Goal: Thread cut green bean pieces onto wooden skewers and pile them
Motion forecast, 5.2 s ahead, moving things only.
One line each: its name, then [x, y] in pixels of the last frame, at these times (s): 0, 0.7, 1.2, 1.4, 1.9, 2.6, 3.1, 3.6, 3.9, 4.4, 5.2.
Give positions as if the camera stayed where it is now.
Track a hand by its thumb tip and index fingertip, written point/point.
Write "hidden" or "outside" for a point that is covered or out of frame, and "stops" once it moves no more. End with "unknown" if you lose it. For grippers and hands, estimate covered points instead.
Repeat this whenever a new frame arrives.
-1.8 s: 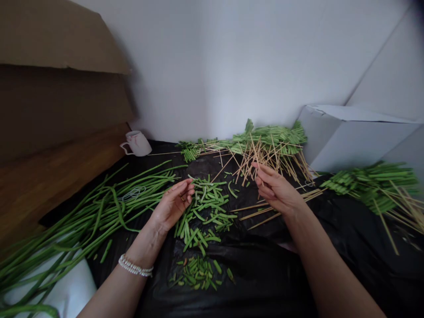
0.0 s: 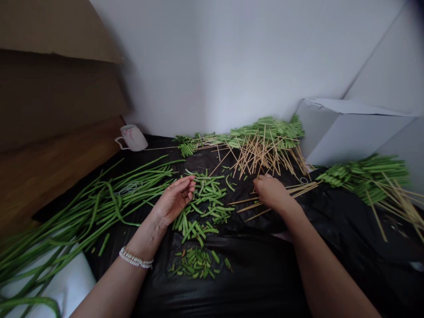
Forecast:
wooden skewer: [252, 195] [214, 187] [213, 182] [209, 186] [209, 189] [210, 189] [213, 191] [215, 190] [216, 191] [210, 193] [218, 185]
pale green bean piece: hidden hidden hidden [198, 186] [198, 186] [199, 187] [201, 188] [197, 182] [198, 182] [209, 189] [218, 186]
left hand: [190, 182]/[193, 177] [180, 180]/[182, 179] [190, 193]/[189, 194] [199, 188]/[198, 187] [198, 187]/[202, 186] [200, 188]/[203, 187] [202, 189]/[204, 189] [197, 186]/[197, 185] [199, 187]/[199, 187] [209, 195]/[209, 195] [192, 197]/[195, 195]
right hand: [260, 188]/[257, 191] [229, 193]/[218, 190] [231, 193]/[217, 181] [227, 194]/[212, 184] [227, 196]/[212, 186] [226, 197]/[212, 187] [226, 198]/[216, 194] [227, 197]/[218, 192] [226, 198]/[218, 194] [218, 199]/[212, 197] [228, 193]/[221, 188]

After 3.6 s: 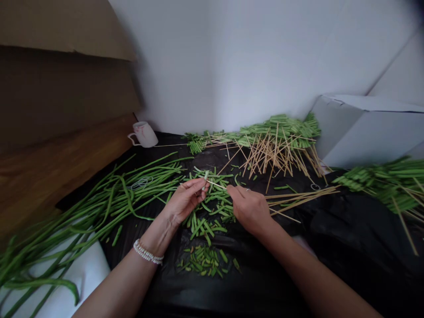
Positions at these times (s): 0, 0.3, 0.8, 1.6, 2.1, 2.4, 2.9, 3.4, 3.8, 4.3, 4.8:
pale green bean piece: [206, 179] [208, 179] [218, 187] [227, 184] [224, 185] [222, 187] [222, 188] [222, 189] [216, 183] [214, 185] [214, 188]
green bean piece: hidden hidden hidden hidden [200, 183] [202, 180] [202, 181] [204, 185] [199, 178] [210, 186] [210, 186]
left hand: [207, 183]/[207, 182] [209, 184]/[209, 184] [219, 193]/[218, 192] [200, 194]/[203, 192] [204, 184]/[204, 183] [203, 183]/[205, 183] [203, 183]/[202, 181] [207, 185]/[205, 184] [199, 179]/[198, 175] [211, 188]/[209, 186] [216, 191]/[213, 191]
right hand: [237, 195]/[227, 190] [236, 196]/[227, 192] [228, 197]/[222, 195] [238, 192]/[230, 186] [235, 193]/[226, 185] [234, 195]/[224, 186] [235, 196]/[224, 186] [235, 197]/[224, 189] [235, 194]/[226, 189] [233, 197]/[224, 192] [230, 199]/[223, 196]

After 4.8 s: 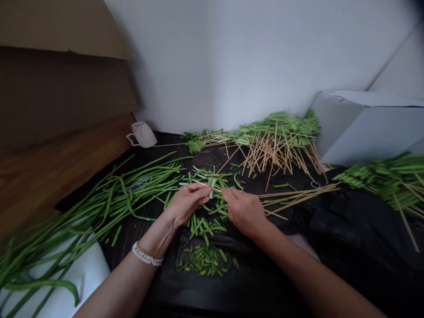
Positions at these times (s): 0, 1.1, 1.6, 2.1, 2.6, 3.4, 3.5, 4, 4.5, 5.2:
wooden skewer: [221, 191] [226, 185] [218, 193] [219, 192] [214, 198] [228, 181] [227, 182] [224, 185] stops
pale green bean piece: [213, 187] [225, 186] [217, 192] [218, 189] [212, 192] [227, 182] [226, 183] [223, 186] stops
green bean piece: [209, 185] [222, 185] [214, 188] [211, 187] [209, 191] [224, 181] [223, 182] [220, 185] stops
left hand: [215, 191]/[212, 190] [201, 193]/[199, 192] [218, 195]/[215, 194] [218, 197]/[214, 192] [218, 205]/[212, 200] [199, 183]/[197, 187] [197, 188]/[194, 192] [199, 200]/[198, 195] [199, 190]/[196, 190] [197, 181]/[199, 176]
right hand: [230, 198]/[222, 196] [234, 194]/[227, 189] [227, 199]/[219, 197] [228, 198]/[220, 198] [225, 204]/[215, 203] [237, 190]/[229, 185] [237, 190]/[229, 185] [234, 192]/[226, 189] stops

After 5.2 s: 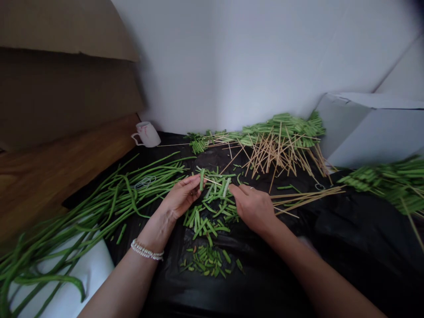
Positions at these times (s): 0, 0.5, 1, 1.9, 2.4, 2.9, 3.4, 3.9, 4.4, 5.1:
green bean piece: [202, 180] [202, 181] [201, 184] [204, 185] [210, 188] [214, 188] [217, 190] [222, 185] stops
left hand: [201, 180]/[203, 176] [201, 180]/[202, 176] [204, 181]/[203, 178] [206, 182]/[205, 182] [211, 185]/[210, 186] [213, 187]/[212, 187] [215, 190]/[214, 190] [206, 184]/[206, 186] [201, 196]/[202, 193] [203, 181]/[203, 176]

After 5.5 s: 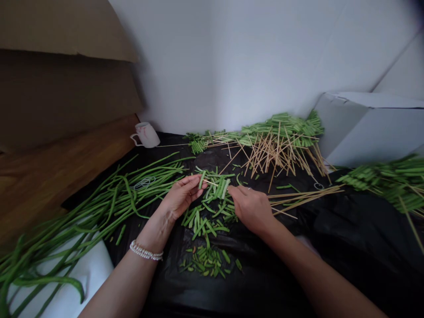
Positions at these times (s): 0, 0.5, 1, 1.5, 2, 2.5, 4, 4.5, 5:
green bean piece: [202, 179] [201, 179] [201, 179] [201, 179] [202, 181] [205, 183] [218, 184] stops

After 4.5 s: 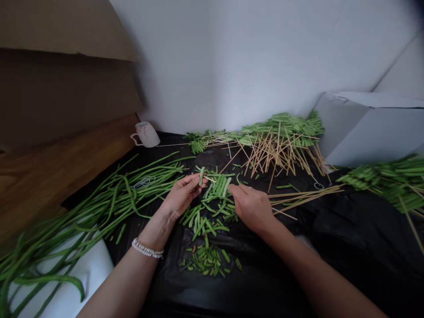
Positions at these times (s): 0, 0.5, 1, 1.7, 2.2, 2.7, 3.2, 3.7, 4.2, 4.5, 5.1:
green bean piece: [202, 176] [203, 177] [204, 180] [205, 180] [205, 179] [207, 180] [208, 181] [212, 185] [219, 179] stops
left hand: [203, 179]/[205, 175] [203, 179]/[207, 177] [205, 181]/[207, 179] [205, 182]/[206, 182] [206, 183]/[207, 183] [207, 183]/[208, 184] [208, 183]/[209, 184] [214, 187]/[213, 187] [207, 181]/[207, 182] [208, 189]/[209, 189] [206, 181]/[205, 179]
right hand: [236, 193]/[229, 190] [236, 193]/[229, 190] [236, 196]/[229, 193] [236, 195]/[230, 196] [235, 196]/[229, 198] [237, 197]/[229, 196] [237, 197]/[228, 193] [232, 196]/[226, 198] [240, 190]/[232, 185] stops

